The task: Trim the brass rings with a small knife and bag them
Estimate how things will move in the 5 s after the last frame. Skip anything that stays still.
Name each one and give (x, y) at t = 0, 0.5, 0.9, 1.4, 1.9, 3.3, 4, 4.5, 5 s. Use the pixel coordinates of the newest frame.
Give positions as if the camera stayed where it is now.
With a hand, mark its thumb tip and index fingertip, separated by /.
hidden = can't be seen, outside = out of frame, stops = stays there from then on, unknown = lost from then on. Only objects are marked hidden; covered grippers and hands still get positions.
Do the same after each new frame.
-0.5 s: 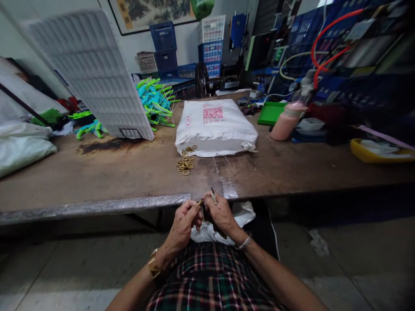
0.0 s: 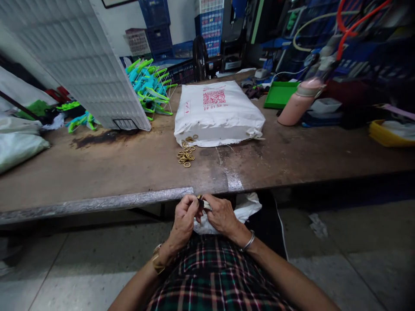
small trimming knife: (206, 204) (205, 205) (207, 202) (191, 166) (189, 163) (205, 184) (197, 197) (200, 184) (196, 139)
handful of brass rings: (200, 200) (197, 200) (203, 208) (182, 207) (181, 207) (194, 195) (188, 197) (192, 199) (175, 195)
left hand: (199, 199)/(198, 207) (198, 200)/(197, 208) (203, 212)/(202, 222) (184, 200)/(186, 199) (183, 196)/(184, 198) (192, 193)/(195, 200) (190, 192)/(190, 198) (192, 199)/(192, 206) (178, 182)/(181, 185)
right hand: (209, 208)/(202, 204) (208, 208)/(201, 205) (210, 209)/(205, 205) (192, 168)/(193, 166) (189, 165)/(189, 162) (195, 186)/(198, 196) (200, 200)/(195, 197) (205, 190)/(201, 186) (199, 141)/(196, 138)

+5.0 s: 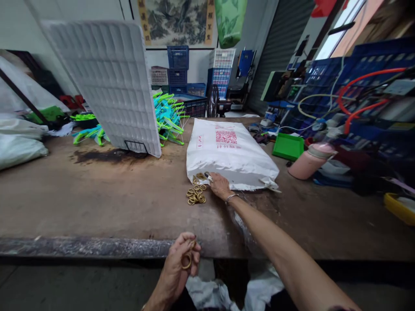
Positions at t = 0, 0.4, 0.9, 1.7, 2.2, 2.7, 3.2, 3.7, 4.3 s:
small trimming knife: (209, 177) (206, 174) (212, 193) (212, 234) (210, 234) (204, 245) (203, 244) (202, 244) (210, 207)
handful of brass rings: (187, 257) (187, 247) (192, 239) (200, 253) (196, 254) (195, 251) (195, 250) (195, 250) (185, 262)
left hand: (193, 240)/(194, 240) (191, 229)/(192, 238) (194, 225)/(194, 230) (203, 245)/(203, 249) (199, 245)/(198, 252) (196, 244)/(195, 250) (196, 243)/(194, 251) (194, 242)/(193, 252) (193, 238)/(192, 245)
right hand: (212, 181)/(209, 176) (206, 175)/(207, 175) (210, 196)/(210, 195) (202, 238)/(208, 247) (200, 239)/(203, 248) (205, 249)/(202, 254) (206, 250)/(199, 249) (205, 251)/(199, 250) (213, 211)/(209, 210)

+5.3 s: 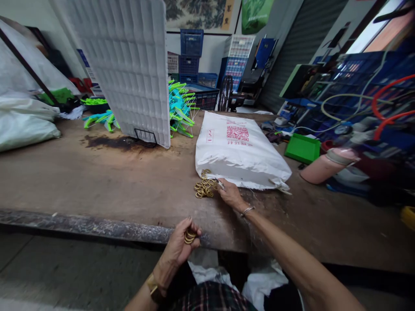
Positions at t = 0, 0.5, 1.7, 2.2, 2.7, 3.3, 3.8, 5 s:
small trimming knife: (220, 184) (230, 204) hidden hidden (215, 224) (221, 233) (223, 231) (236, 214)
handful of brass rings: (189, 236) (192, 242) hidden hidden hidden (209, 249) (208, 247) (210, 270)
small cluster of brass rings: (215, 187) (222, 212) hidden hidden (224, 213) stops
right hand: (217, 185)/(215, 183) (229, 208)/(224, 207) unknown

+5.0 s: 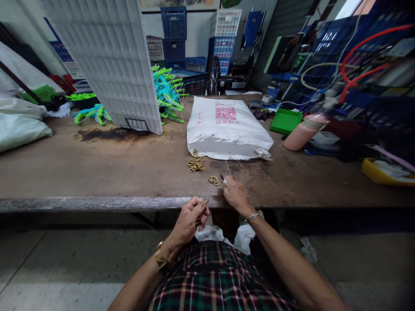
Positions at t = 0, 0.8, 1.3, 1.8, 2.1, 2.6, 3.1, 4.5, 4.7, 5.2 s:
small trimming knife: (224, 181) (203, 164) (211, 162) (209, 181) (207, 187) (209, 186) (200, 197) (208, 164) (205, 174) (203, 181)
handful of brass rings: (200, 214) (191, 211) (191, 205) (192, 198) (192, 198) (196, 200) (194, 198) (185, 202) (183, 192) (184, 195)
brass ring: hidden hidden (207, 165) (200, 193) (199, 193) (199, 193) (195, 193) hidden hidden hidden
brass ring: hidden hidden hidden hidden hidden hidden hidden (202, 167) (198, 181) (193, 189)
left hand: (204, 202)/(205, 211) (194, 196)/(194, 204) (195, 188)/(194, 191) (200, 194)/(202, 191) (200, 194)/(201, 197) (198, 191)/(198, 198) (196, 190)/(196, 197) (188, 186)/(188, 191) (191, 186)/(190, 182) (192, 190)/(194, 192)
right hand: (225, 184)/(222, 184) (203, 167)/(201, 163) (206, 164)/(205, 166) (202, 191)/(202, 190) (200, 189)/(204, 195) (204, 189)/(204, 195) (205, 200)/(201, 200) (203, 168)/(202, 169) (200, 181)/(198, 183) (196, 187)/(198, 192)

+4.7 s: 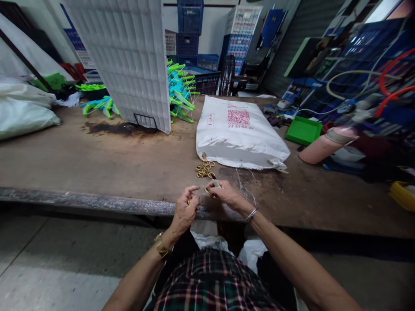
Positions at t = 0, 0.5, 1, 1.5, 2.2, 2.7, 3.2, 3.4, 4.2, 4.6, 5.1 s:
small trimming knife: (216, 182) (213, 191) (211, 196) (206, 202) (202, 197) (214, 170) (210, 184) (206, 193) (205, 199) (200, 199) (215, 176)
handful of brass rings: (191, 200) (192, 204) (198, 209) (198, 208) (196, 209) (189, 213) (192, 209) (194, 206) (193, 207) (192, 207) (194, 215)
brass ring: (207, 190) (202, 197) (202, 200) (201, 199) (199, 199) hidden hidden hidden hidden hidden hidden
brass ring: hidden hidden hidden hidden hidden hidden (203, 189) (198, 196) (197, 197) (193, 198) (201, 200)
left hand: (200, 195)/(199, 190) (201, 200)/(202, 202) (204, 199)/(203, 206) (202, 199)/(201, 205) (201, 200)/(199, 208) (193, 198)/(194, 199) (195, 194)/(195, 197) (197, 195)/(196, 198) (196, 196)/(195, 202) (196, 196)/(195, 203) (199, 200)/(199, 208)
right hand: (209, 190)/(208, 191) (205, 196)/(206, 202) (203, 196)/(207, 203) (209, 207)/(204, 206) (210, 199)/(206, 194) (211, 173)/(210, 168) (205, 185)/(207, 187) (199, 193)/(202, 196) (203, 199)/(202, 204) (204, 203)/(200, 201) (215, 179)/(213, 178)

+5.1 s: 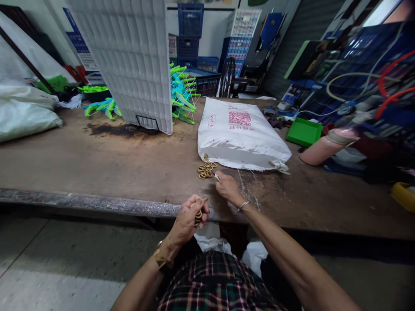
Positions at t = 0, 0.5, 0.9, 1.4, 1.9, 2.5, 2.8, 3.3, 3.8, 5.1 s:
small trimming knife: (217, 177) (216, 160) (218, 172) (217, 198) (218, 199) (209, 206) (214, 199) (234, 186) (217, 168) (218, 200)
handful of brass rings: (198, 217) (192, 210) (196, 208) (198, 207) (206, 213) (203, 211) (207, 214) (201, 221) (196, 218) (206, 210)
brass ring: hidden hidden (214, 175) (208, 200) (210, 204) (205, 203) (210, 208) hidden hidden hidden
left hand: (203, 201)/(203, 210) (196, 196)/(197, 200) (201, 192)/(200, 198) (207, 200)/(208, 204) (211, 205)/(209, 209) (207, 201)/(205, 207) (211, 207)/(208, 214) (208, 204)/(206, 210) (201, 203)/(200, 207) (209, 201)/(208, 205)
right hand: (217, 180)/(215, 180) (216, 164)/(218, 163) (216, 174)/(214, 173) (210, 196)/(210, 202) (211, 199)/(213, 206) (213, 210)/(208, 210) (219, 205)/(214, 201) (232, 187)/(230, 190) (217, 171)/(215, 171) (213, 199)/(211, 200)

